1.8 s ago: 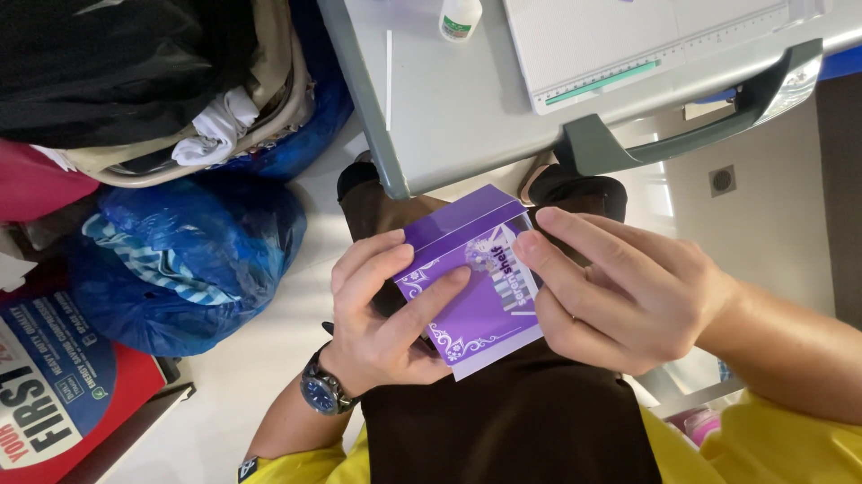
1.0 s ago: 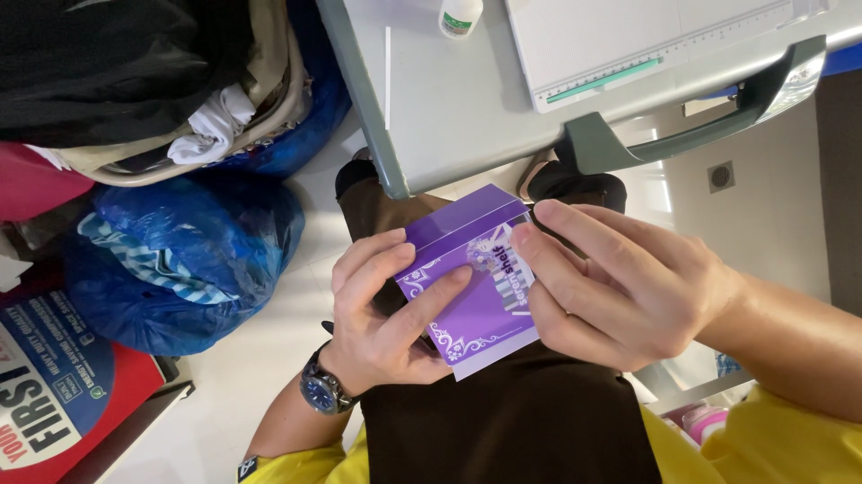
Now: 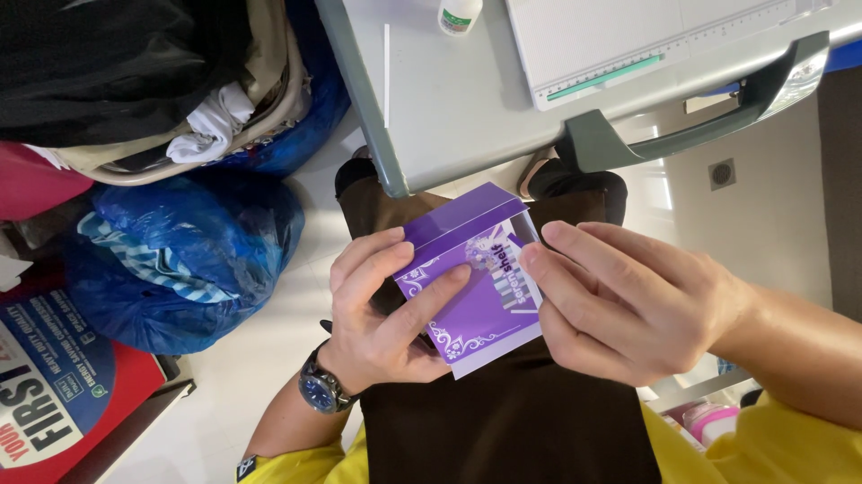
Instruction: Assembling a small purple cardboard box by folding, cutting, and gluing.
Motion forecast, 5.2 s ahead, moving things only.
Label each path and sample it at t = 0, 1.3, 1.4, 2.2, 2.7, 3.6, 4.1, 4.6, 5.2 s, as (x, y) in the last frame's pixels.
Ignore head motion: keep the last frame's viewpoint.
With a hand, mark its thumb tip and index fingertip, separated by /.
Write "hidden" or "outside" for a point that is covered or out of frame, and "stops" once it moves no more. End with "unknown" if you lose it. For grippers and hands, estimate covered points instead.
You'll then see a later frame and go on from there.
purple printed cardboard box: (470, 280) (492, 279) stops
short purple and white paper strip: (517, 242) (542, 250) (544, 251) (548, 260) (547, 267) (546, 278) (547, 285) (551, 292) (557, 299)
left hand: (478, 344)/(459, 273) (472, 374)/(467, 271) stops
right hand: (497, 321)/(551, 294) (552, 241)/(610, 228) (554, 241)/(611, 230) (558, 253)/(613, 245) (555, 260)/(611, 253) (558, 273)/(608, 261) (559, 279)/(608, 267) (561, 289)/(606, 276) (565, 295)/(609, 283)

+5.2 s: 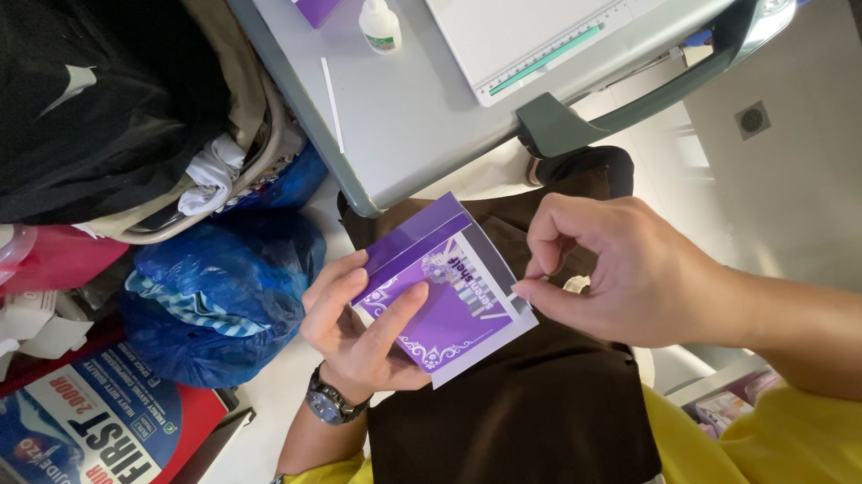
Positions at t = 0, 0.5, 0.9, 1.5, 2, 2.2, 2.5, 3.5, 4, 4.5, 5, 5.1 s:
purple printed cardboard box: (443, 289) (442, 288) (444, 289) (441, 289) (459, 321) (470, 329) (473, 329) (473, 314) (487, 314) (484, 311) stops
short purple and white paper strip: (512, 297) (515, 304) (519, 310) (519, 312) (533, 370) (542, 387) (548, 391) (589, 242) (572, 350) (553, 353) (552, 347) (552, 346)
left hand: (437, 382)/(418, 290) (435, 378)/(417, 289) (437, 381)/(420, 290) (430, 382)/(415, 287) (431, 386)/(441, 293) (447, 386)/(448, 297) (447, 391)/(452, 299) (462, 367)/(451, 286) (481, 381)/(472, 305) (481, 380)/(469, 302) (481, 381)/(468, 298) (480, 382)/(467, 294)
right hand: (522, 291)/(558, 273) (525, 296)/(553, 277) (530, 304)/(557, 284) (532, 303)/(560, 290) (615, 407)/(619, 401) (630, 425)/(624, 414) (632, 420)/(605, 407) (603, 254)/(615, 246) (590, 335)/(593, 333) (571, 346)/(566, 344) (569, 350)/(566, 337) (575, 352)/(570, 336)

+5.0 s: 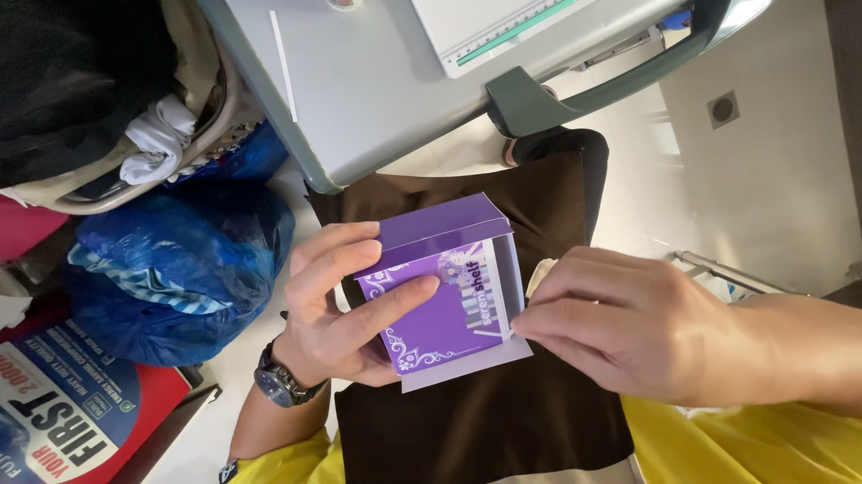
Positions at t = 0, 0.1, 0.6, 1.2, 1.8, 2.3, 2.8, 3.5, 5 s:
purple printed cardboard box: (442, 290) (440, 288) (440, 289) (440, 292) (440, 293) (406, 290) (326, 287) (294, 270) (417, 225)
short purple and white paper strip: (509, 332) (509, 331) (511, 321) (508, 313) (507, 305) (572, 94) (430, 92) (304, 90) (306, 88)
left hand: (436, 366)/(425, 280) (434, 367)/(424, 276) (434, 366)/(423, 279) (432, 369)/(422, 281) (431, 368)/(422, 280) (383, 376)/(377, 275) (351, 337)/(286, 273) (324, 324)/(262, 260) (437, 292)/(367, 190)
right hand: (526, 335)/(523, 322) (532, 338)/(527, 321) (526, 325)/(525, 309) (516, 310)/(522, 308) (518, 304)/(523, 297) (590, 70)/(598, 94) (388, 69)/(380, 63) (314, 72)/(312, 81) outside

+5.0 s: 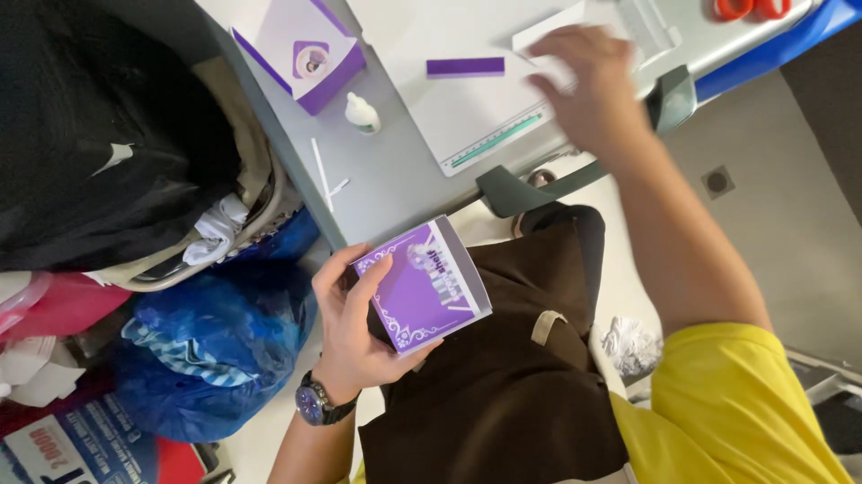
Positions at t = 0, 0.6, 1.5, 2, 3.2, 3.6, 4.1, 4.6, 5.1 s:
purple printed cardboard box: (422, 285) (452, 292) (497, 297) (511, 312) stops
purple card piece with white tab: (545, 28) (584, 8) (565, 289) (558, 312) (554, 313) (558, 312) stops
left hand: (440, 341)/(383, 259) (465, 346)/(410, 259) (506, 338)/(470, 267) (517, 351)/(488, 280) (521, 352)/(494, 282) (525, 353)/(498, 282) stops
right hand: (526, 76)/(529, 53) (609, 2)/(595, 1) (568, 270)/(562, 253) (562, 293)/(556, 275) (552, 296)/(553, 269) (556, 300)/(556, 273) (560, 310)/(558, 282) (557, 317)/(559, 282) (557, 318)/(560, 284)

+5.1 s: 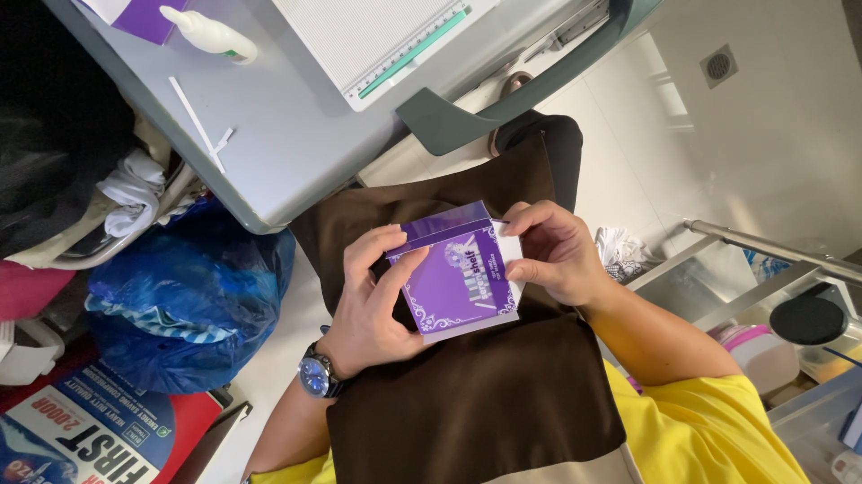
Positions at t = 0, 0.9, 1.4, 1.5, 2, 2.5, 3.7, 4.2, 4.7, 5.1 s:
purple printed cardboard box: (451, 273) (448, 299) (460, 289) (461, 288) (465, 292) (466, 295) (464, 292) stops
purple card piece with white tab: (500, 269) (520, 311) (511, 295) (509, 289) (511, 287) (513, 288) (511, 284) stops
left hand: (470, 316)/(425, 246) (420, 322)/(425, 339) (456, 308)/(431, 290) (464, 314)/(431, 280) (468, 326)/(435, 279) (471, 328)/(441, 283) (468, 326)/(443, 282) (470, 326)/(444, 279) (469, 325)/(440, 276) (469, 323)/(437, 275)
right hand: (497, 278)/(501, 236) (518, 332)/(525, 310) (514, 305)/(519, 266) (512, 298)/(516, 259) (511, 293)/(517, 254) (514, 295)/(521, 257) (511, 289)/(518, 251) (508, 283)/(518, 245) (514, 286)/(514, 228) (561, 262)/(515, 216)

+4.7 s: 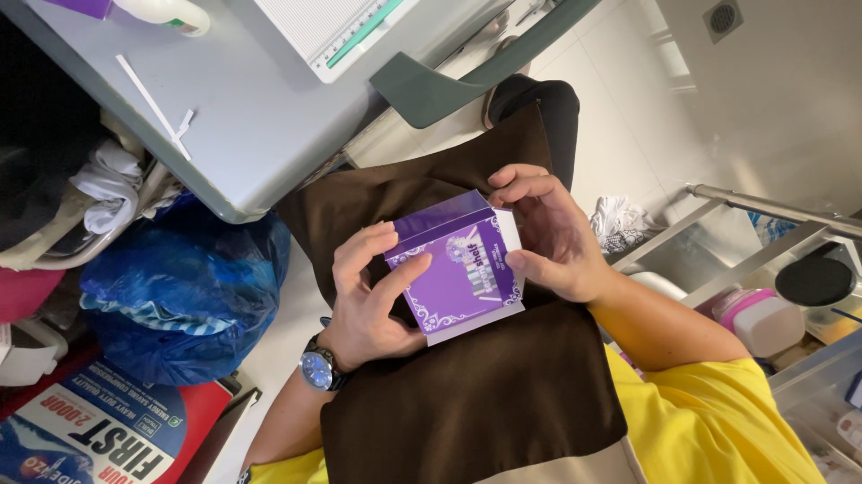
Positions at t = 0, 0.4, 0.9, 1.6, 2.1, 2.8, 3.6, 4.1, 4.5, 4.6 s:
purple printed cardboard box: (453, 268) (452, 268) (448, 266) (445, 267) (440, 271) (432, 277) (439, 271) (457, 275) stops
purple card piece with white tab: (501, 257) (502, 256) (493, 246) (485, 238) (481, 243) (478, 249) (489, 262) (481, 283) (474, 287) (471, 289)
left hand: (461, 306)/(426, 257) (461, 305)/(423, 256) (461, 311)/(422, 257) (467, 323)/(439, 263) (459, 328)/(431, 271) (446, 343)/(419, 288) (432, 381)/(372, 235) (430, 319)/(397, 236) (419, 312)/(388, 242) (409, 311)/(384, 247)
right hand: (506, 264)/(505, 201) (555, 236)/(506, 189) (554, 213)/(488, 173) (500, 234)/(438, 186) (490, 247)/(434, 183) (512, 265)/(436, 186) (500, 327)/(467, 182) (503, 332)/(478, 190) stops

